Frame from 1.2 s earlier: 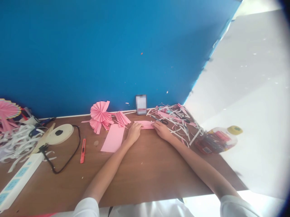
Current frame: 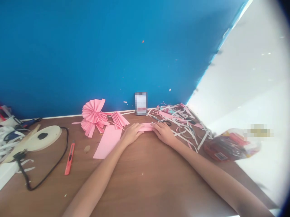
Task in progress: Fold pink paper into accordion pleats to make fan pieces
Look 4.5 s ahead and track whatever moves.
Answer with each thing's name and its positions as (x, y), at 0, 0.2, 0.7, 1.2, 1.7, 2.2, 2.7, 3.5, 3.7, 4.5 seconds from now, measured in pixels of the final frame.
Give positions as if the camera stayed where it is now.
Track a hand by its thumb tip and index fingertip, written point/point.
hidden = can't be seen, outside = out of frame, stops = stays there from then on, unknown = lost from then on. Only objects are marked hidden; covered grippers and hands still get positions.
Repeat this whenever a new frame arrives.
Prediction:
left hand: (144, 132)/(145, 126) (145, 133)/(146, 127) (142, 130)/(145, 129) (144, 132)/(145, 131) stops
right hand: (154, 129)/(152, 125) (155, 129)/(152, 128) (154, 132)/(151, 131) (154, 131)/(150, 128) (154, 131)/(151, 130) (154, 131)/(151, 130) (155, 130)/(151, 129) (156, 131)/(151, 131) (154, 134)/(149, 132) (158, 133)/(148, 131)

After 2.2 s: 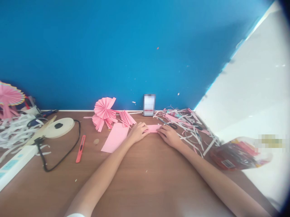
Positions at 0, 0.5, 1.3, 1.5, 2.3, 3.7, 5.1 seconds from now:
left hand: (150, 133)/(149, 131) (149, 132)/(150, 130) (149, 132)/(149, 133) (149, 132)/(149, 134) (150, 131)/(149, 132) (152, 132)/(151, 131) (156, 136)/(155, 133)

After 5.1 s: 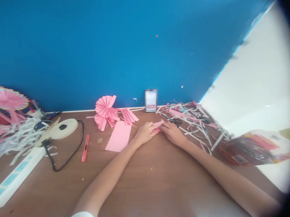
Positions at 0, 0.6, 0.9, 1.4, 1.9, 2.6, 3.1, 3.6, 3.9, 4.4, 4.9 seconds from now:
left hand: (159, 132)/(159, 129) (159, 131)/(157, 128) (158, 131)/(157, 128) (153, 129)/(157, 128) (153, 129)/(158, 128) (152, 129)/(158, 128) (152, 129)/(158, 130) stops
right hand: (163, 130)/(159, 129) (163, 129)/(160, 129) (162, 130)/(161, 129) (163, 130)/(159, 126) (162, 131)/(161, 130) (162, 130)/(161, 130) (163, 132)/(159, 132) (163, 131)/(160, 132) (164, 131)/(162, 132) stops

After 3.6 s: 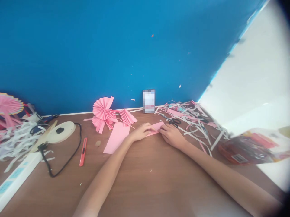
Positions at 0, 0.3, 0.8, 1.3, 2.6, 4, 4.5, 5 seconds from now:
left hand: (151, 131)/(156, 131) (151, 133)/(156, 131) (151, 133)/(155, 131) (150, 132)/(154, 131) (152, 134)/(155, 132) (155, 133)/(156, 124) (152, 129)/(157, 127) (153, 128)/(153, 126)
right hand: (162, 132)/(159, 133) (163, 132)/(161, 133) (164, 131)/(163, 133) (164, 132)/(162, 132) (160, 133)/(155, 130) (162, 133)/(159, 131) (165, 134)/(163, 126) (165, 128)/(164, 129)

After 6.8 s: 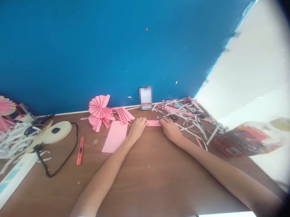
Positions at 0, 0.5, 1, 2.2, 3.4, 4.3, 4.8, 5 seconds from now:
left hand: (148, 123)/(147, 123) (147, 123)/(145, 122) (147, 122)/(146, 123) (149, 125)/(149, 124) (150, 127)/(150, 126) (150, 127)/(150, 128) (149, 125)/(149, 126) (148, 125)/(148, 126)
right hand: (162, 123)/(160, 124) (162, 123)/(160, 124) (159, 125)/(158, 125) (160, 126)/(159, 125) (161, 128)/(155, 127) stops

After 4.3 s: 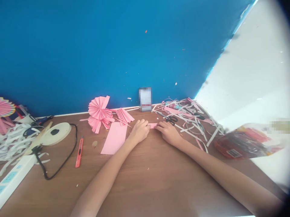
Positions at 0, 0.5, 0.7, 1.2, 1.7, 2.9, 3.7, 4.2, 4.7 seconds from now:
left hand: (150, 128)/(150, 130) (149, 126)/(149, 128) (148, 127)/(148, 128) (148, 127)/(147, 129) (148, 126)/(149, 126) (146, 125)/(147, 126) (146, 126)/(147, 126) (148, 126)/(146, 127) (143, 122)/(143, 123)

